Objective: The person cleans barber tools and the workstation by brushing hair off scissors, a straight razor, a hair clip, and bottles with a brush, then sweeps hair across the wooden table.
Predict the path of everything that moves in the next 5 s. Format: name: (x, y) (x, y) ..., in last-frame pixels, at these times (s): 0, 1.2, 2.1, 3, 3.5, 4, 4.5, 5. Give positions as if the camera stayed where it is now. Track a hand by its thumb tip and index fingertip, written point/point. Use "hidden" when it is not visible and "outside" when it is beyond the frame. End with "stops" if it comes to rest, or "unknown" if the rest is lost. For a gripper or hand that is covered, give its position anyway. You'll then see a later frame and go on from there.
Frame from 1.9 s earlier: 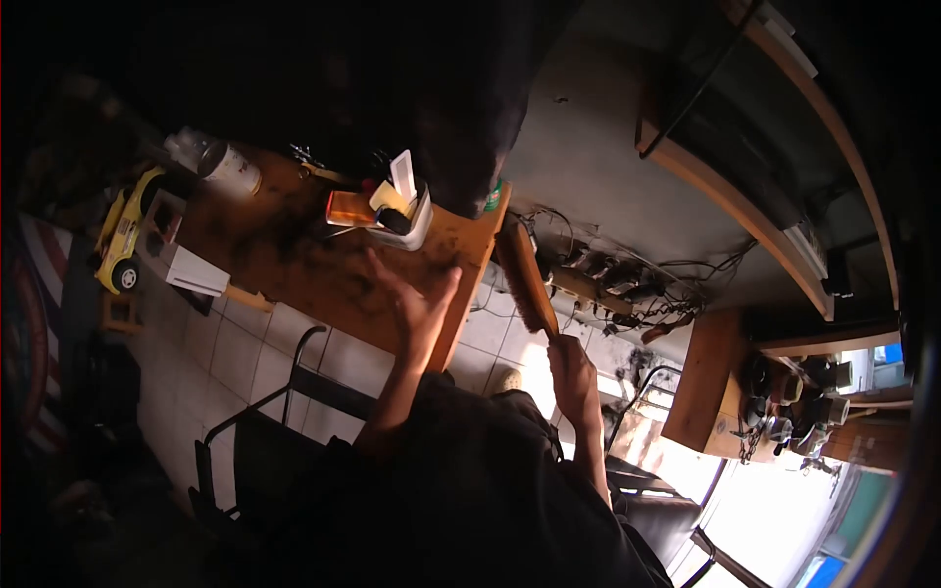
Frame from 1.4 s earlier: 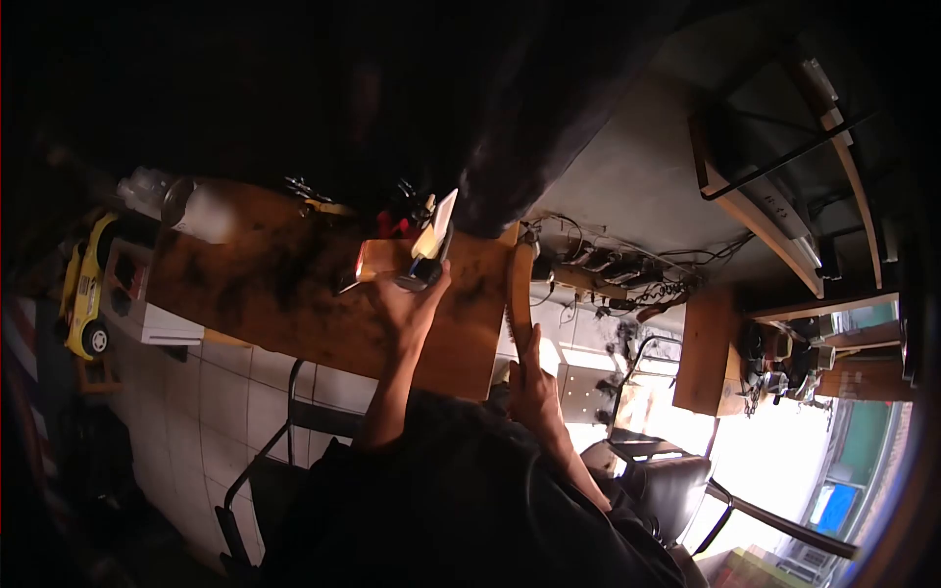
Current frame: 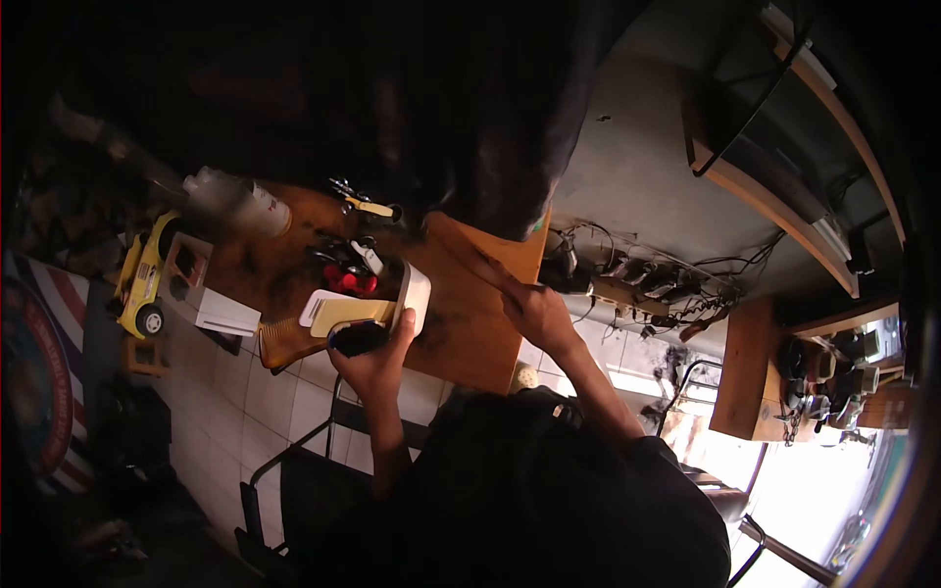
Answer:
wooden hand brush: (473, 256) (569, 307) (478, 313) (520, 348) (370, 276) (361, 266) (323, 234) (207, 280)
white holder with combs and tools: (376, 313) (477, 258) (487, 247) stops
left hand: (410, 308)/(360, 298) (513, 271)/(466, 241) (422, 371)/(390, 361) (372, 328)/(375, 321) (289, 292)/(287, 279) (300, 265)/(292, 248) (257, 260)/(256, 252) (198, 275)/(199, 268)
right hand: (508, 298)/(497, 259) (592, 359)/(598, 337) (516, 350)/(515, 314) (491, 392)/(527, 367) (348, 312)/(380, 290) (336, 320)/(367, 283) (325, 273)/(335, 245) (215, 311)/(216, 281)

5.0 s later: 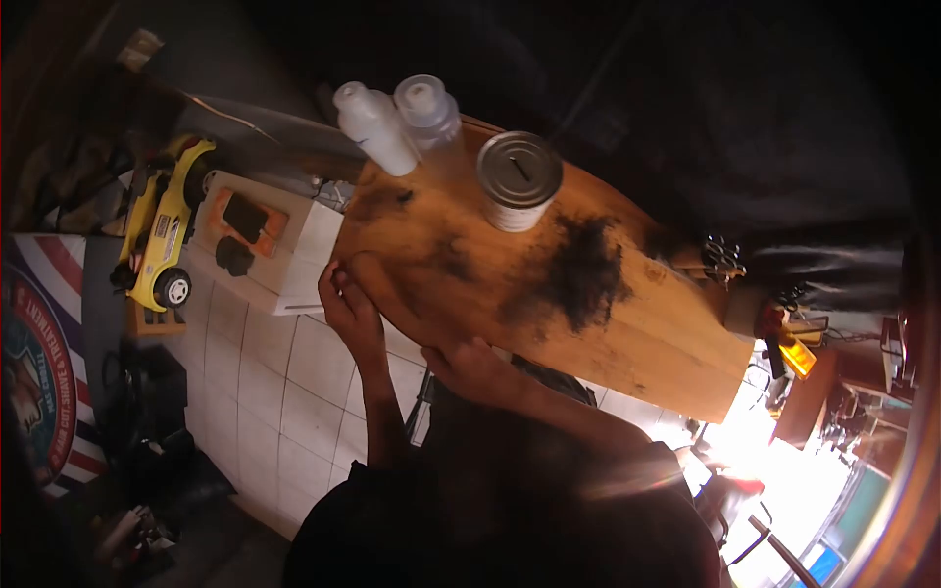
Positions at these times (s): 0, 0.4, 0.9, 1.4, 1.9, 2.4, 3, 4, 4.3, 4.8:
wooden hand brush: (394, 298) (346, 262) (350, 224) (423, 246) (487, 271) (504, 299) (585, 285) (580, 340) (610, 347) (643, 266)
left hand: (343, 275)/(338, 261) (301, 283)/(295, 270) (322, 222)/(318, 208) (380, 208)/(381, 190) (454, 219)/(451, 188) (430, 230)/(433, 210) (436, 243)/(438, 226) (501, 258)/(497, 259) (505, 265)/(492, 244) (559, 219)/(496, 171)
right hand: (426, 357)/(421, 304) (372, 310)/(364, 271) (357, 275)/(370, 228) (435, 315)/(452, 269) (497, 337)/(513, 289) (539, 346)/(539, 305) (592, 342)/(605, 307) (605, 369)/(612, 338) (630, 381)/(637, 351) (657, 307)/(629, 309)

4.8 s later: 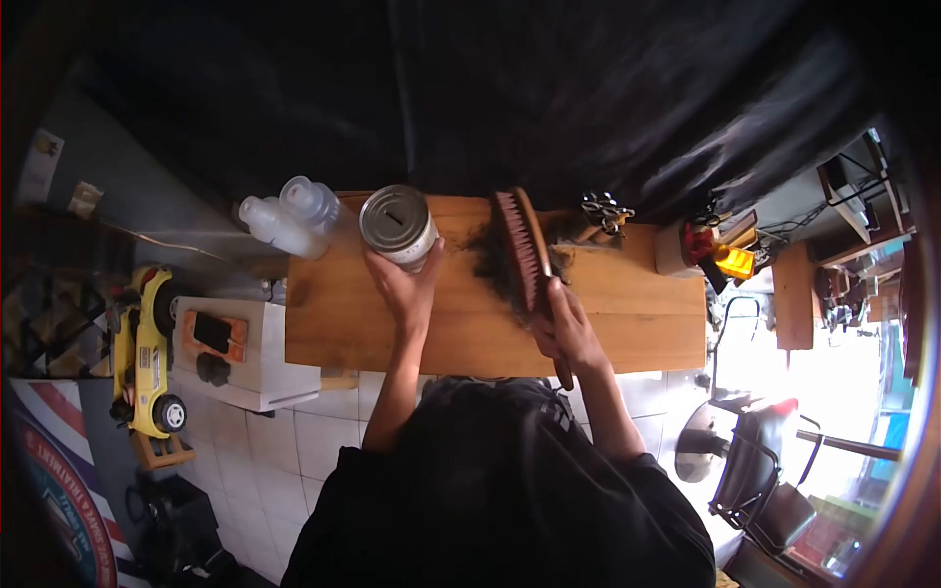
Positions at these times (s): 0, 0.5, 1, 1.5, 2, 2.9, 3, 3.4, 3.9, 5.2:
wooden hand brush: (525, 253) (505, 242) (522, 235) (481, 257) (517, 239) (481, 238) (476, 234) (448, 236) (508, 251) (529, 290)
tin can with coin slot: (400, 229) (451, 259) (459, 269) (441, 279) (421, 267) (398, 219) stops
clear plastic bottle: (319, 209) (319, 209) (319, 209) (319, 209) (319, 209) (319, 209) (319, 209) (322, 210) (367, 266) (473, 343)
left hand: (442, 245)/(376, 228) (446, 288)/(422, 233) (452, 300)/(436, 245) (453, 303)/(412, 249) (445, 294)/(392, 244) (402, 260)/(334, 248) (359, 245)/(302, 237) (345, 219)/(291, 199) (378, 291)/(326, 238) (488, 323)/(492, 285)
right hand: (552, 282)/(529, 295) (521, 289)/(538, 262) (537, 291)/(550, 265) (515, 313)/(529, 278) (532, 289)/(550, 260) (493, 296)/(517, 266) (485, 293)/(510, 260) (462, 296)/(486, 257) (513, 310)/(530, 278) (554, 341)/(572, 298)

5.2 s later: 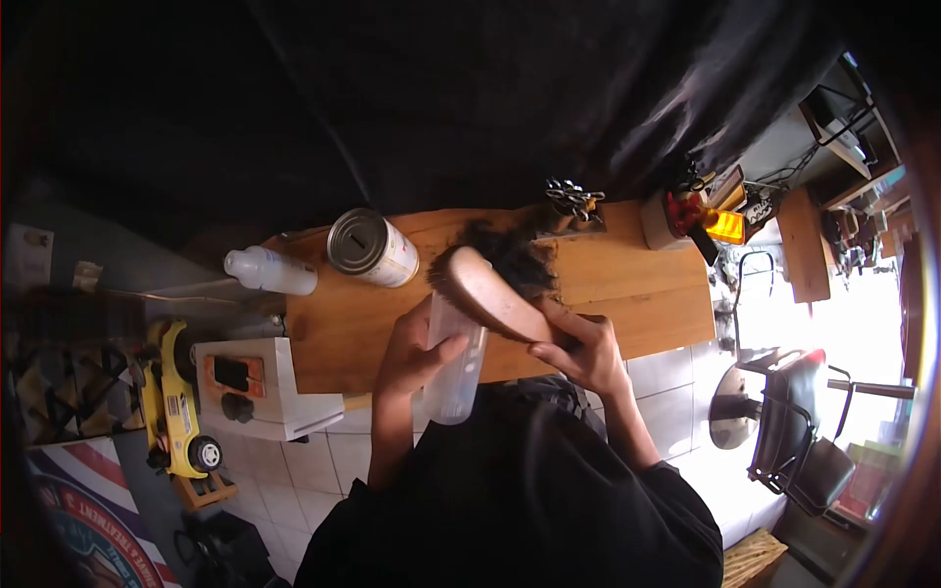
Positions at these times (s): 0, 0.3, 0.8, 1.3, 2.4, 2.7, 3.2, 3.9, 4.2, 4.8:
wooden hand brush: (497, 298) (502, 284) (505, 248) (489, 252) (407, 290) (396, 291) (400, 289) (459, 329) (525, 268) (530, 254)
clear plastic bottle: (454, 357) (435, 343) (433, 344) (410, 366) (296, 255) stops
white bottle with blue lettering: (271, 272) (271, 272) (271, 272) (271, 272) (271, 272) (271, 272) (267, 296) (402, 322) (445, 321) (458, 314)
left hand: (458, 340)/(463, 298) (379, 307)/(447, 288) (408, 296)/(459, 295) (366, 324)/(422, 313) (304, 262)/(258, 258) (271, 279)/(233, 288) (290, 286)/(263, 288) (422, 344)/(375, 305) (448, 346)/(417, 303) (460, 339)/(431, 291)
right hand: (531, 346)/(544, 299) (537, 341)/(528, 299) (526, 303)/(537, 272) (506, 307)/(525, 271) (429, 341)/(443, 296) (418, 341)/(429, 296) (416, 342)/(430, 301) (484, 375)/(477, 324) (541, 320)/(558, 285) (547, 319)/(562, 280)

